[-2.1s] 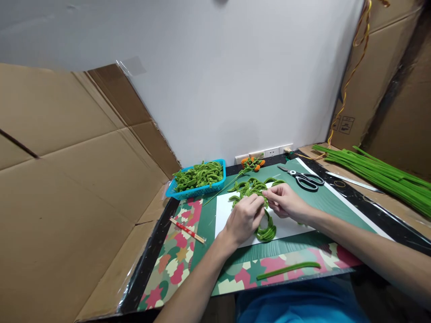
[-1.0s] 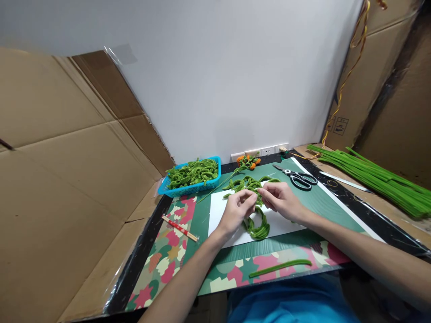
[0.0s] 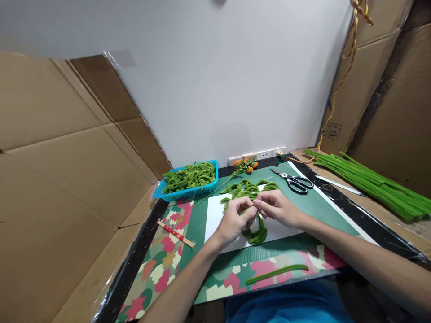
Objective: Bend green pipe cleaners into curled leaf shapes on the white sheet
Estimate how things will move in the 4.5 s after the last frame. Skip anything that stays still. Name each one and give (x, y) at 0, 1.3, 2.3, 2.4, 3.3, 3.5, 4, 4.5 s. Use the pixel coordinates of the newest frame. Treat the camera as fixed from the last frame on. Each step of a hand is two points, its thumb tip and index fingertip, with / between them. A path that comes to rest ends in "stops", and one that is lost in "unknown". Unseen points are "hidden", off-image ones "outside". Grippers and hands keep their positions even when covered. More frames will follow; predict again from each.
short green pipe cleaner piece: (253, 203) (257, 200) (255, 202) (255, 202) (257, 201) (258, 200) (261, 202) (262, 197)
left hand: (261, 206)/(255, 215) (257, 199)/(258, 209) (255, 199)/(257, 207) (257, 200)/(257, 208) (258, 203)/(260, 204) (255, 199)/(258, 207) (271, 212)/(262, 213) (266, 204)/(262, 206)
right hand: (253, 202)/(263, 214) (259, 197)/(258, 204) (259, 202)/(259, 206) (260, 202)/(259, 207) (256, 198)/(266, 210) (261, 192)/(267, 202) (259, 195)/(259, 202) (258, 193)/(254, 193)

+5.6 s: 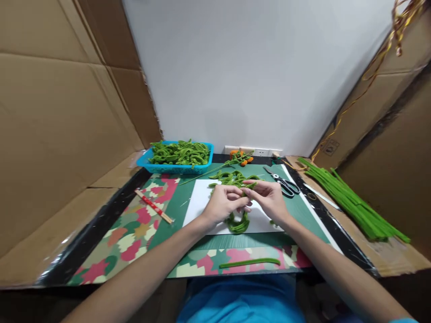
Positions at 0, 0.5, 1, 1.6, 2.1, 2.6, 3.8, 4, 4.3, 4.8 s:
short green pipe cleaner piece: (245, 193) (249, 189) (249, 188) (246, 184) (250, 187) (252, 192) (271, 206) (275, 215) (274, 216) (271, 223)
left hand: (256, 202)/(248, 201) (254, 195)/(248, 199) (250, 193)/(245, 201) (245, 190)/(239, 192) (251, 194)/(243, 187) (254, 196)/(250, 197) (241, 198)/(247, 197) (242, 200)/(247, 200) (238, 196)/(242, 195) (237, 196)/(242, 196)
right hand: (245, 190)/(242, 184) (251, 186)/(244, 180) (253, 186)/(244, 177) (252, 188)/(246, 182) (255, 186)/(248, 182) (255, 188)/(247, 187) (275, 206)/(278, 210) (283, 217)/(284, 214) (279, 215)/(273, 212) (273, 225)/(267, 223)

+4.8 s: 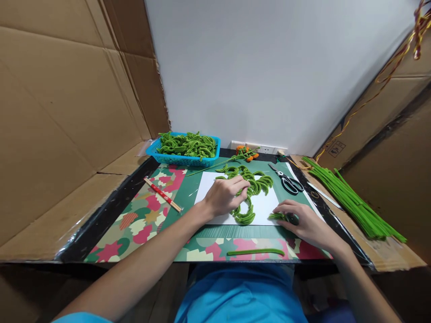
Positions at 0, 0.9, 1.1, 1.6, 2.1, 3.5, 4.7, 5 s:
long green pipe cleaner: (255, 251) (253, 252) (253, 243) (277, 201) (274, 192) (255, 174) (246, 181) (246, 183)
short green pipe cleaner piece: (277, 215) (268, 200) stops
short green pipe cleaner piece: (276, 218) (268, 202) stops
left hand: (245, 188)/(250, 188) (245, 189)/(249, 189) (249, 196)/(253, 197) (256, 200)/(256, 205) (254, 198)/(255, 200) (238, 183)/(249, 170) (245, 183)/(247, 184) (244, 184)/(247, 185)
right hand: (278, 218)/(272, 216) (259, 251)/(257, 245) (264, 237)/(265, 247) (291, 204)/(287, 202) (291, 197)/(286, 198) (263, 174)/(262, 182) (251, 184)/(246, 183) (250, 185)/(246, 185)

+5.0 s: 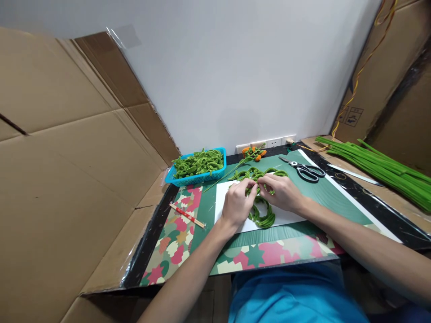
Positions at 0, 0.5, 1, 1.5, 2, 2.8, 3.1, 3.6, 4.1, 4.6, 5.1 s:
black-handled scissors: (304, 170) (304, 170) (304, 170) (304, 170) (304, 170) (304, 170) (294, 165) (294, 165) (288, 150) (272, 161) (269, 172)
long green pipe cleaner: (258, 184) (258, 181) (258, 183) (257, 183) (260, 182) (263, 171) (243, 159) (244, 161) (239, 157) stops
left hand: (255, 187)/(258, 187) (254, 186)/(257, 187) (256, 186)/(257, 188) (256, 187)/(257, 189) (258, 187)/(259, 186) (256, 183)/(252, 192) (243, 173)/(242, 176) (241, 172)/(241, 178) (239, 170)/(239, 173) (234, 169)/(235, 174) (235, 168)/(236, 174)
right hand: (261, 186)/(257, 187) (260, 186)/(267, 195) (260, 184)/(259, 187) (261, 180)/(259, 187) (263, 175)/(264, 181) (276, 154)/(275, 161) (294, 159)/(294, 158) (294, 171)/(297, 160) (286, 155)/(287, 151) (282, 169)/(269, 154) (269, 188)/(261, 169)

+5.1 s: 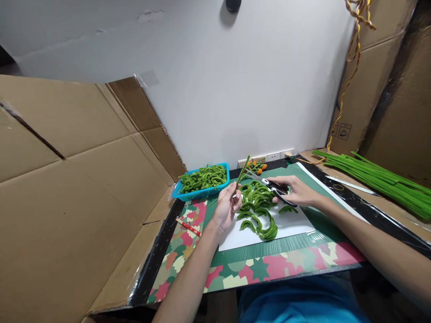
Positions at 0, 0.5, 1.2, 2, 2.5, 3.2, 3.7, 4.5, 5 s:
black-handled scissors: (271, 185) (270, 190) (275, 191) (277, 182) (269, 190) (298, 173) (298, 175) (301, 179) (301, 179)
long green pipe cleaner: (243, 170) (242, 171) (248, 173) (250, 165) (245, 182) (231, 189) (235, 194) (244, 187) (250, 194)
left hand: (238, 182)/(240, 187) (238, 183)/(240, 186) (240, 182)/(242, 186) (238, 180)/(237, 187) (247, 186)/(247, 189) (234, 188)/(236, 197) (240, 182)/(243, 186) (248, 189)/(244, 185) (250, 188)/(250, 188)
right hand: (271, 199)/(263, 182) (273, 202)/(264, 189) (272, 201)/(262, 189) (273, 189)/(265, 177) (271, 201)/(263, 188) (300, 177)/(301, 171) (299, 179)/(302, 175) (268, 191)/(267, 191) (258, 206)/(254, 203)

